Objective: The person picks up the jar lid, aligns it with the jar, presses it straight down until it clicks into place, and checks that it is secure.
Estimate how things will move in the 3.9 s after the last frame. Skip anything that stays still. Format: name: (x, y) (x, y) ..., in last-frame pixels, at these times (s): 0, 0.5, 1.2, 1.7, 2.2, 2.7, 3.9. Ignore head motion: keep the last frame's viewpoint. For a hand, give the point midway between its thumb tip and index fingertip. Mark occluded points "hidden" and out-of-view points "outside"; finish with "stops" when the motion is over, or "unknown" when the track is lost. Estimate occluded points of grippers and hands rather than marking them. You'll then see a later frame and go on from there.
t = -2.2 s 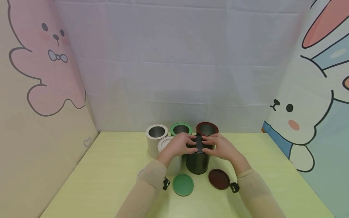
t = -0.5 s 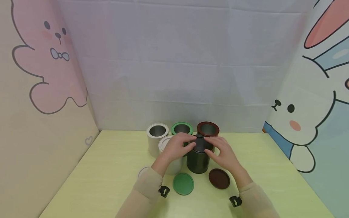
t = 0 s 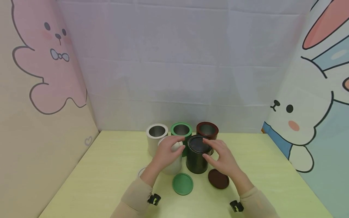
left hand: (184, 143) (168, 145) (156, 157) (149, 164) (148, 167) (145, 169) (142, 174)
right hand: (202, 148) (195, 152) (178, 168) (172, 175) (165, 179) (156, 180) (148, 180)

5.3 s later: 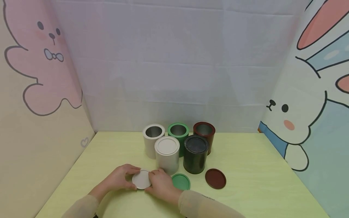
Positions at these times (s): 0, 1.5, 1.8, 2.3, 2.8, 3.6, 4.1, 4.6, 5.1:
white jar lid: (142, 179) (139, 176) (138, 175) (135, 172) (135, 165) (143, 149) (151, 141) (153, 133) (153, 130)
left hand: (138, 179) (135, 175) (133, 174) (129, 171) (128, 165) (136, 151) (143, 143) (147, 135) (148, 131)
right hand: (147, 184) (143, 180) (142, 179) (139, 176) (139, 169) (149, 152) (156, 144) (157, 135) (157, 133)

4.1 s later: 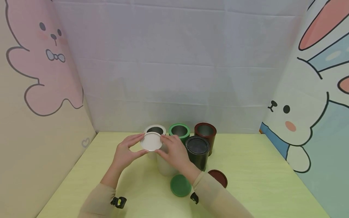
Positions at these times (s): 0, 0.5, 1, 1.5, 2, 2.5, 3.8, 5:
white jar lid: (152, 142) (154, 134) stops
left hand: (144, 143) (148, 135) (149, 132) (149, 131) (149, 131) (149, 132) (150, 133) (151, 134)
right hand: (157, 145) (158, 136) (158, 134) (159, 135) (159, 135) (159, 135) (158, 132) (158, 133)

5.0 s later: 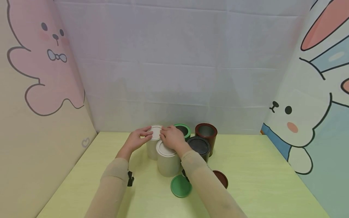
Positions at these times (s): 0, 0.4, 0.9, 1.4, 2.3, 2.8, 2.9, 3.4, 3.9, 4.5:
right hand: (159, 133) (159, 133) (159, 133) (160, 133) (159, 137) (159, 139) (159, 139) (159, 139) (159, 139) (159, 142)

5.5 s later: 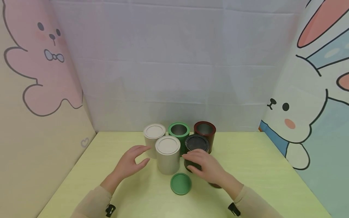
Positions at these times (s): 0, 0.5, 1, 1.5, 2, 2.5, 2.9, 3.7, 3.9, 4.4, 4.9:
green jar lid: (181, 183) (181, 183) (181, 183) (181, 183) (181, 184) (181, 185) (180, 187) (181, 184) (182, 183) (185, 175) (185, 163)
left hand: (148, 154) (152, 165) (162, 176) (173, 186) (175, 188) (176, 188) (176, 189) (175, 186) (176, 184) (178, 178) (178, 165)
right hand: (184, 162) (192, 167) (194, 179) (189, 186) (186, 186) (185, 186) (185, 188) (186, 185) (187, 183) (190, 177) (191, 164)

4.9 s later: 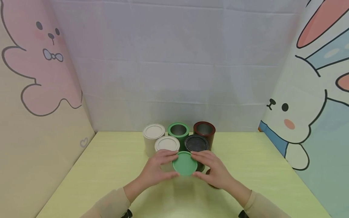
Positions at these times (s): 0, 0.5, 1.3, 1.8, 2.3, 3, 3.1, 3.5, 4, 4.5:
green jar lid: (185, 163) (183, 148) (180, 129) (179, 126) (178, 127) stops
left hand: (178, 166) (177, 151) (174, 130) (174, 127) (173, 128) stops
right hand: (190, 164) (187, 150) (184, 130) (183, 128) (181, 128) stops

